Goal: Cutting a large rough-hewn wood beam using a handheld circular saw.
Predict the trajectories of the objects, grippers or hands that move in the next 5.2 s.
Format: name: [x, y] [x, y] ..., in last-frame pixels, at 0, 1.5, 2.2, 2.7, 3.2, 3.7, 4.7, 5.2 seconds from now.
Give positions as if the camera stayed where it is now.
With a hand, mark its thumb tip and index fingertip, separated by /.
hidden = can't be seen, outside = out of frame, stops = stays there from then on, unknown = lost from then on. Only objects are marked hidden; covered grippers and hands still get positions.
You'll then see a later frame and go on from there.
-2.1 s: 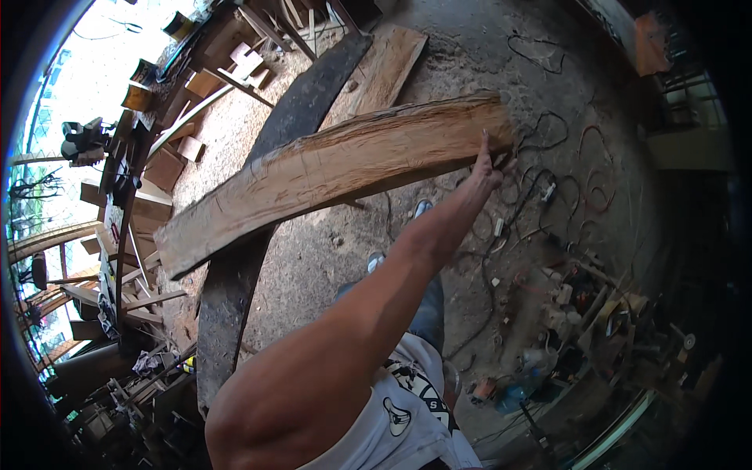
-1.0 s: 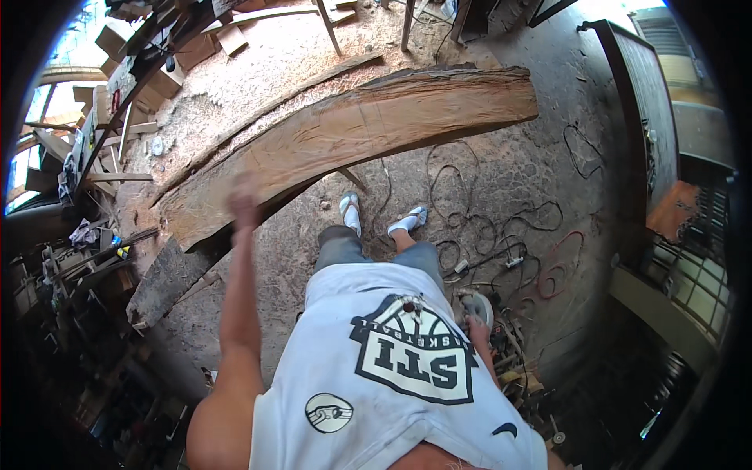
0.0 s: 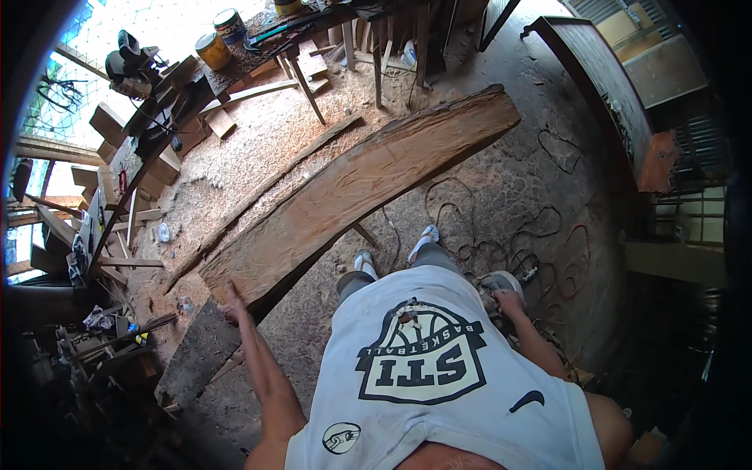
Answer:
handheld circular saw: [501, 293] [489, 162] [474, 139] [469, 126] [463, 110] [461, 110] [450, 110] [525, 187]
large rough-hewn wood beam: [353, 186] [417, 142] [411, 147] [409, 144] [409, 135] [422, 123] [462, 87] [452, 106]
left hand: [231, 279]/[227, 294] [294, 228]/[279, 257] [256, 219]/[259, 221] [269, 185]/[255, 175] [288, 195]/[273, 199] [303, 191]/[277, 185] [302, 155]/[290, 156] [436, 73]/[423, 91]
right hand: [495, 292]/[496, 300] [485, 167]/[487, 164] [444, 150]/[453, 139] [453, 137]/[459, 132] [446, 127]/[451, 116] [442, 122]/[444, 120] [432, 126]/[431, 110] [529, 200]/[528, 193]

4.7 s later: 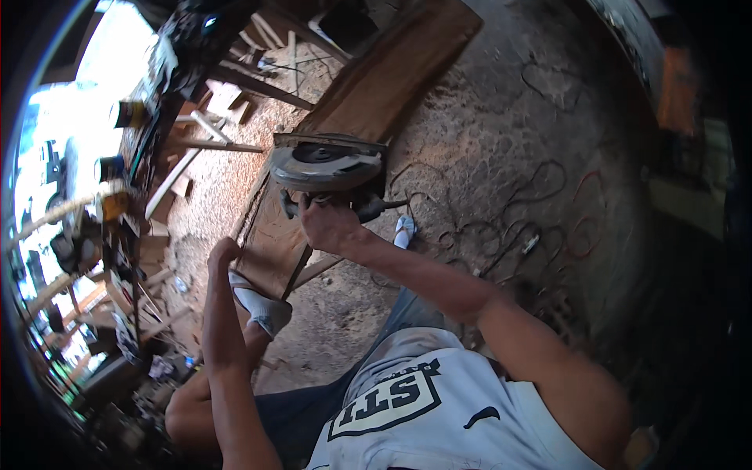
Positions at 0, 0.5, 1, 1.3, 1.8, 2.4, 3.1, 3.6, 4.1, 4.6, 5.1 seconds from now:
handheld circular saw: [329, 176] [447, 259] [455, 272] [437, 246] [396, 217] [392, 216] [386, 225] stops
large rough-hewn wood beam: [341, 127] [344, 148] [354, 162] [343, 152] [348, 169] stops
left hand: [232, 244]/[225, 245] [323, 94]/[326, 111] [337, 135]/[342, 140] [319, 137]/[331, 130] [288, 170]/[289, 162] [352, 182]/[300, 141] unknown
right hand: [304, 222]/[301, 193] [443, 289]/[452, 267] [458, 285]/[467, 272] [438, 267]/[449, 248] [392, 240]/[402, 217] [392, 241]/[401, 217] [390, 250]/[398, 225] [389, 250]/[399, 225] [388, 251]/[398, 227] stops

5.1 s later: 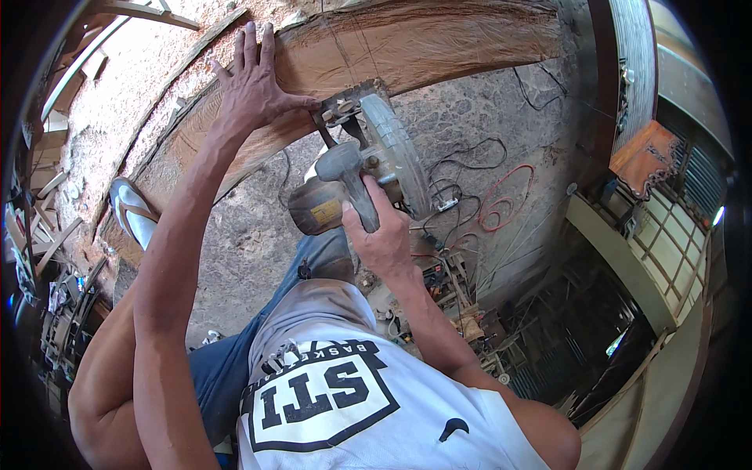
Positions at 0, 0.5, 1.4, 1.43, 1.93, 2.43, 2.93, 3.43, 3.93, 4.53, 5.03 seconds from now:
handheld circular saw: [358, 162] [356, 158] [358, 156] [358, 155] [357, 160] [367, 159] [380, 157] [371, 146] [358, 144] stops
right hand: [350, 207]/[367, 177] [348, 201]/[366, 170] [350, 201]/[368, 169] [350, 201]/[368, 169] [356, 196]/[374, 164] [334, 201]/[355, 170] [321, 192]/[340, 159] [328, 203]/[344, 175] [348, 209]/[349, 187] [349, 200]/[349, 185] [347, 186]/[359, 157]

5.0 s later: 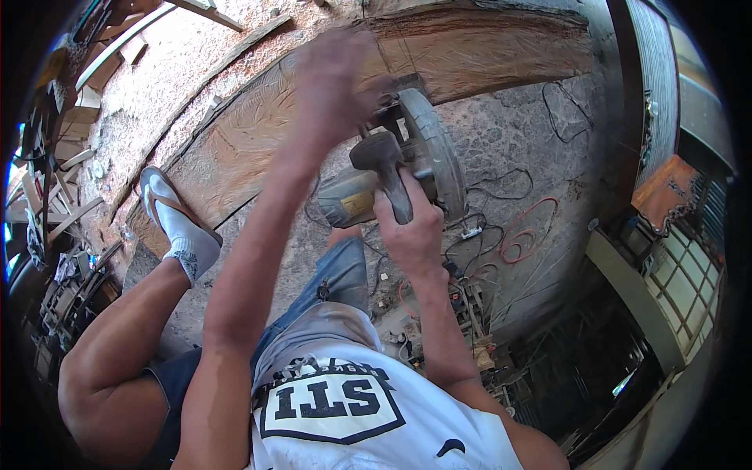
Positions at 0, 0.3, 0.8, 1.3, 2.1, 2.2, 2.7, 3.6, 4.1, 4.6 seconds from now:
handheld circular saw: [394, 159] [392, 154] [389, 148] [385, 142] [380, 134] [379, 131] [374, 120] [366, 110] [358, 101] [352, 90]
left hand: [393, 93]/[375, 39] [346, 97]/[309, 32] [343, 87]/[309, 33] [339, 82]/[310, 34] [335, 71]/[311, 33] [335, 69]/[310, 31] [332, 61]/[310, 30] [327, 55]/[309, 33] [324, 49]/[308, 34] [319, 38]/[309, 37]
right hand: [383, 197]/[397, 170] [383, 196]/[400, 168] [378, 188]/[397, 159] [377, 182]/[397, 151] [373, 170]/[390, 142] [373, 167]/[388, 138] [370, 157]/[389, 127] [364, 145]/[382, 114] [358, 132]/[375, 101] [349, 116]/[367, 89]

